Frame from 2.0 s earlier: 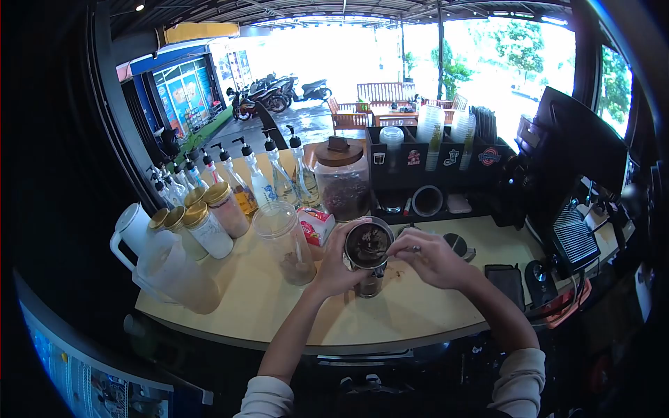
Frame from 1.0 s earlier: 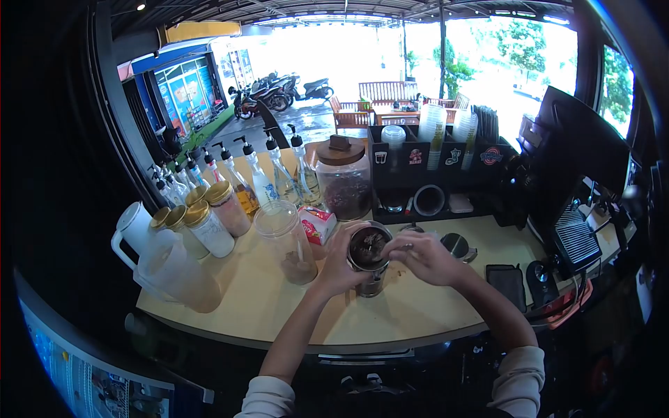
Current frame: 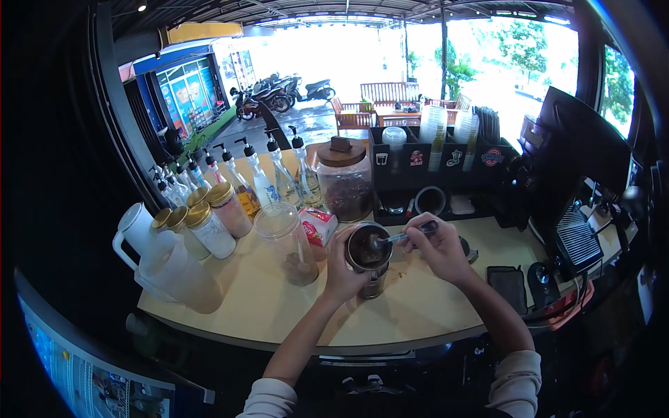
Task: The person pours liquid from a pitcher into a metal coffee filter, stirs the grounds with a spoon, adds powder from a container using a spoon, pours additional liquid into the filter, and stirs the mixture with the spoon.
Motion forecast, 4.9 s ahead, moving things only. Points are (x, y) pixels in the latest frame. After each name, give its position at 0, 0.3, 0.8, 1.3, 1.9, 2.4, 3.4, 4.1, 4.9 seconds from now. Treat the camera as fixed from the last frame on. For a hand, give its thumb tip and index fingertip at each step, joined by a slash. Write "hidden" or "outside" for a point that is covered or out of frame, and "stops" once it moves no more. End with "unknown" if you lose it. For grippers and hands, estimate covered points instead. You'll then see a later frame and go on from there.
metal spoon: (397, 237) (404, 237) (389, 248) (391, 248) (386, 243) (389, 246) (369, 243) (339, 235) (339, 237)
small steel pitcher: (463, 249) (463, 249) (463, 249) (463, 249) (463, 249) (463, 249) (453, 259) (429, 233) (394, 217)
left hand: (381, 267)/(357, 228) (380, 267)/(361, 222) (378, 266)/(364, 223) (379, 266)/(370, 224) (383, 266)/(361, 229) (362, 273)/(350, 229) (368, 241)/(368, 236) (332, 232)/(330, 230) (333, 235)/(331, 230)
right hand: (405, 235)/(402, 235) (402, 239)/(403, 232) (395, 255)/(395, 247) (396, 250)/(397, 243) (393, 248)/(390, 241) (393, 251)/(393, 241) (469, 259)/(469, 263) (452, 221)/(459, 225) (411, 201)/(423, 202)

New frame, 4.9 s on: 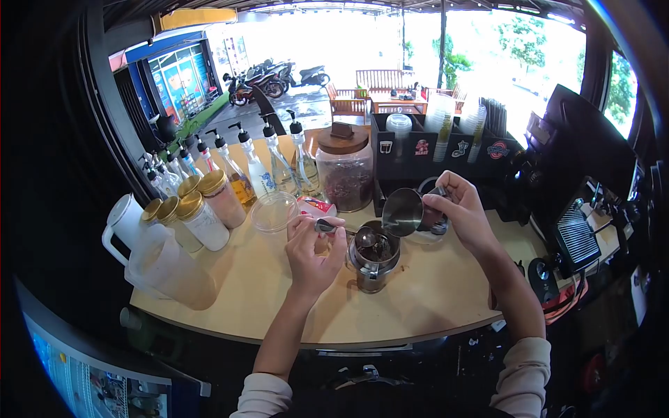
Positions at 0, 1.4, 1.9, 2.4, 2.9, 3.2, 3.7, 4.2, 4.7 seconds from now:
small steel pitcher: (410, 213) (404, 208) (407, 202) (417, 204) (413, 204) (420, 202) (425, 202) (437, 222) (439, 259)
left hand: (339, 230)/(336, 225) (336, 225)/(335, 220) (335, 228)/(334, 223) (341, 229)/(340, 225) (341, 231)/(340, 227) (343, 232)/(342, 227) (344, 235)/(343, 230) (350, 237)/(350, 232) (352, 238)/(352, 235)
right hand: (424, 195)/(436, 196) (412, 192)/(430, 191) (415, 188)/(432, 185) (427, 190)/(444, 188) (423, 188)/(441, 187) (431, 185)/(448, 185) (438, 187)/(454, 186) (461, 204)/(468, 206) (460, 250)/(465, 255)

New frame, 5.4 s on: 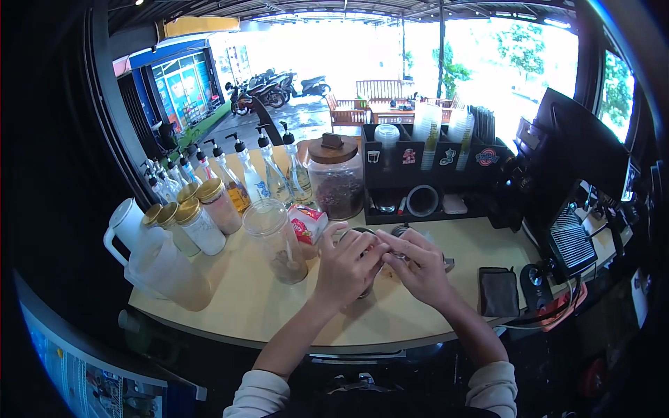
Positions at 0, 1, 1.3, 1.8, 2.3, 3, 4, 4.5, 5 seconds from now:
metal coffee filter: (362, 236) (358, 251) (360, 250) (361, 247) (358, 245) (356, 237) (357, 247) (357, 247) (344, 249)
metal spoon: (385, 251) (368, 259) (370, 256) (375, 252) (385, 242) (430, 232) (386, 292) stops
left hand: (380, 257)/(385, 248) (374, 271)/(344, 231) (376, 270)/(348, 228) (370, 274)/(354, 226) (359, 270)/(354, 225) (362, 259)/(347, 212) (365, 267)/(348, 222) (366, 269)/(342, 219) (262, 255)/(236, 236)
right hand: (385, 262)/(381, 231) (379, 261)/(375, 254) (378, 270)/(376, 260) (382, 265)/(382, 256) (389, 248)/(384, 247) (446, 236)/(441, 231) (394, 299)/(389, 293) (395, 299)/(390, 292) (412, 259)/(407, 256)

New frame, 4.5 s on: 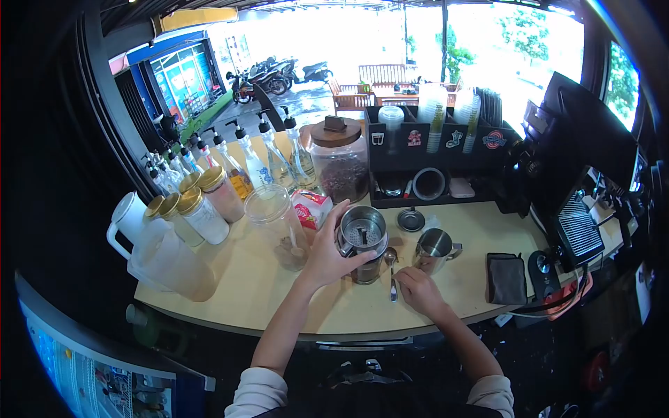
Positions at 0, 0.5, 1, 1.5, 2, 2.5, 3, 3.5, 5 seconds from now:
clear plastic powder container: (278, 228) (278, 228) (279, 234) (289, 241) (290, 241) (290, 241) (291, 240) (291, 239) (276, 235)
left hand: (372, 254)/(346, 203) (264, 242)/(237, 224) (292, 266)/(265, 233) (291, 272)/(266, 234) (290, 272)/(267, 233) (291, 272)/(267, 233) (291, 271)/(267, 232) (291, 272)/(267, 233) (297, 270)/(272, 237)
right hand: (402, 285)/(396, 278) (419, 244)/(414, 241) (268, 229)/(261, 226) (305, 248)/(291, 247) (297, 253)/(286, 248) (295, 255)/(285, 251) (295, 253)/(282, 247) (295, 255)/(281, 250) (336, 203)/(334, 199)

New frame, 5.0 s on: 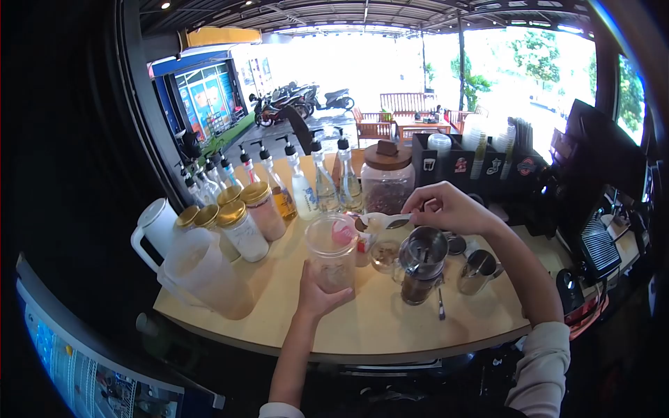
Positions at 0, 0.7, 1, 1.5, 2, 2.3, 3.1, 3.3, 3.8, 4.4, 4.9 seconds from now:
white plastic spoon: (389, 220) (457, 240) (452, 237) (452, 235) (455, 244) (448, 249) (438, 245) (436, 246) (435, 247) (390, 218) (333, 244)
right hand: (413, 221)/(409, 217) (479, 242)/(476, 233) (476, 240)/(473, 230) (475, 242)/(471, 230) (480, 253)/(474, 241) (474, 259)/(468, 246) (463, 260)/(454, 243) (465, 263)/(454, 244) (466, 270)/(454, 250) (441, 237)/(426, 222) (342, 227)/(333, 228)

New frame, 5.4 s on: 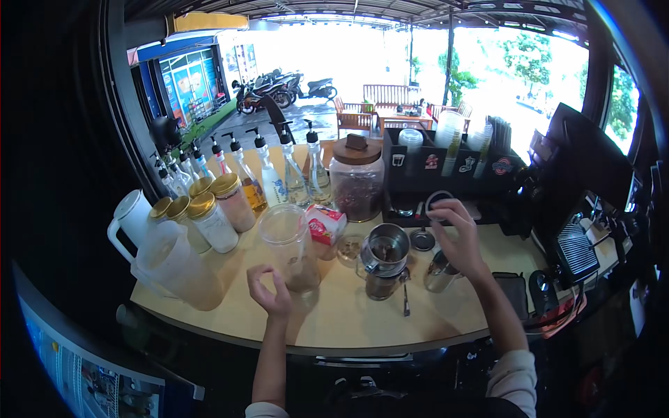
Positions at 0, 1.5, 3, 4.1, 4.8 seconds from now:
small steel pitcher: (441, 272) (445, 270) (429, 223) (425, 220) (428, 217)
left hand: (276, 272)/(269, 266) (399, 278)/(377, 242) (399, 278)/(383, 247) stops
right hand: (435, 224)/(431, 214) (464, 261)/(461, 270) (431, 204)/(450, 209) (425, 204)/(446, 203) (429, 200)/(450, 199)

